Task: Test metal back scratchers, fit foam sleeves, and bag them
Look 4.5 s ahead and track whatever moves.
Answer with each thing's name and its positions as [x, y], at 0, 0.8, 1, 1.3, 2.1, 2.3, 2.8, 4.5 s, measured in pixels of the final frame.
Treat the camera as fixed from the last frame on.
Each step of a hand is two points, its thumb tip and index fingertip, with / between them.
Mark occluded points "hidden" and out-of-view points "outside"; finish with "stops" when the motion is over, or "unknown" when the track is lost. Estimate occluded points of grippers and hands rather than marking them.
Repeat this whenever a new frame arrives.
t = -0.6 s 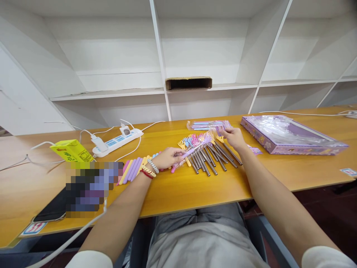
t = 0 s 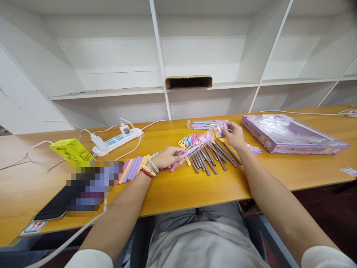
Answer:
right hand: [220, 128]/[222, 127] [222, 126]/[227, 124] [221, 128]/[226, 123] [219, 130]/[224, 124] [220, 128]/[222, 122] [223, 126]/[225, 121] [224, 127]/[228, 123] [220, 130]/[218, 129]

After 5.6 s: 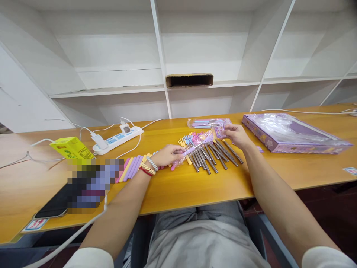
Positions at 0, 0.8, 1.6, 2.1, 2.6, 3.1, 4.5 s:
purple back scratcher in clear bag: [196, 145] [196, 146] [196, 147] [197, 148] [197, 149] [196, 149] [188, 133]
purple paper label card: [220, 132] [219, 133] [218, 134] [219, 136] [220, 135] [220, 135] [190, 107]
left hand: [186, 157]/[187, 157] [186, 157]/[187, 158] [187, 159]/[188, 158] [188, 160]/[188, 160] [188, 160]/[189, 159] [188, 159]/[188, 158] [189, 146]/[186, 145]
right hand: [221, 133]/[222, 131] [220, 129]/[221, 132] [217, 133]/[220, 133] [216, 139]/[217, 137] [216, 133]/[219, 135] [216, 136]/[220, 137] [191, 156]/[193, 151]

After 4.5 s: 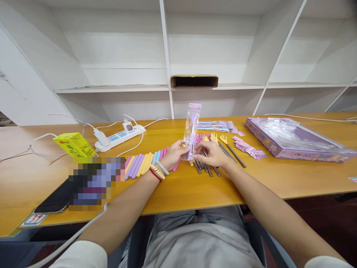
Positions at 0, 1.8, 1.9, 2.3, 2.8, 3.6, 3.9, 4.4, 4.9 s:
purple back scratcher in clear bag: [192, 134] [202, 141] [202, 140] [218, 122] [215, 125] [215, 127] [211, 129] stops
purple paper label card: [195, 108] [220, 114] [221, 115] [246, 117] [234, 126] [233, 132] stops
left hand: [193, 148]/[189, 146] [194, 155]/[192, 154] [194, 155]/[193, 154] [201, 126]/[198, 124] [202, 129]/[202, 130] [204, 127]/[201, 129] [201, 131]/[199, 131] [179, 141]/[178, 141] [173, 147]/[173, 149]
right hand: [194, 158]/[196, 153] [206, 137]/[213, 125] [208, 134]/[214, 126] [231, 117]/[232, 121] unknown

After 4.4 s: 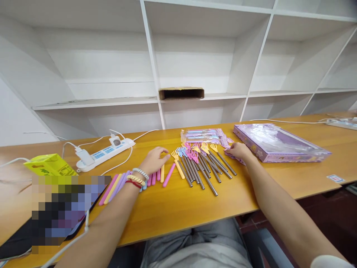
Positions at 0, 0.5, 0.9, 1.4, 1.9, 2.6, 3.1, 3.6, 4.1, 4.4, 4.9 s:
purple paper label card: [230, 150] [227, 151] [227, 152] [226, 142] [210, 139] [202, 148] [231, 142] stops
left hand: [170, 154]/[169, 153] [164, 161]/[164, 163] [166, 162]/[167, 166] [169, 163]/[169, 166] [171, 164]/[171, 166] [174, 167]/[174, 168] [175, 166]/[174, 169] [173, 166]/[172, 168] stops
right hand: [225, 151]/[231, 153] [225, 153]/[229, 152] [225, 152]/[231, 154] [224, 143]/[228, 148] [208, 145]/[208, 139] [206, 146]/[211, 152] [235, 146]/[234, 146] [252, 139]/[255, 134] [267, 146]/[269, 143] [245, 136]/[249, 133] [199, 149]/[199, 152]

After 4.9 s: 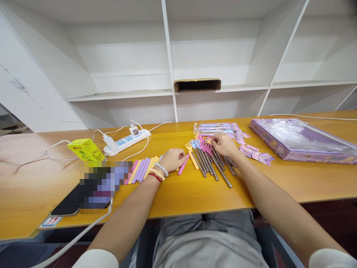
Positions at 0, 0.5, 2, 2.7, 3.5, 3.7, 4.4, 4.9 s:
pink foam sleeve: [184, 165] [184, 164] [187, 152] [182, 150] [183, 153] [183, 154] [178, 153] [177, 152]
metal back scratcher with pink claw: [219, 166] [218, 165] [216, 139] [213, 139] [210, 142] [211, 142] [207, 141] [206, 143]
left hand: [188, 157]/[184, 159] [188, 161]/[181, 164] [189, 155]/[187, 153] [185, 150]/[187, 148] [188, 153]/[188, 151] [190, 154]/[192, 151] [185, 152]/[185, 155] [184, 152]/[181, 154]
right hand: [213, 141]/[212, 144] [213, 156]/[216, 159] [214, 136]/[214, 138] [212, 138]/[213, 139] [208, 144]/[206, 144] [208, 143]/[206, 145] [219, 131]/[220, 137] [216, 134]/[220, 143]

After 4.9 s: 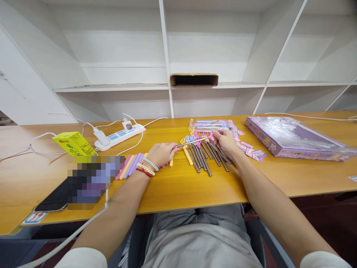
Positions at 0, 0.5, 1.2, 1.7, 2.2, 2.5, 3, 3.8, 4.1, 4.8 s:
pink foam sleeve: [171, 148] [172, 147] [172, 144] [173, 143] [172, 141] [172, 140] [174, 143] [170, 141] [170, 145] [172, 144]
left hand: [178, 148]/[175, 150] [176, 146]/[178, 149] [174, 145]/[176, 143] [171, 142]/[169, 150] [170, 142]/[170, 141] [171, 142]/[169, 140] [172, 142]/[170, 149] [172, 144]/[170, 140] [170, 138]/[170, 148] [174, 145]/[173, 146]
right hand: [212, 130]/[215, 139] [214, 129]/[215, 135] [212, 130]/[214, 137] [219, 127]/[219, 133] [216, 128]/[217, 138] [216, 128]/[218, 137] [218, 126]/[218, 135] [216, 127]/[217, 136] [218, 125]/[218, 134] [216, 128]/[217, 140]

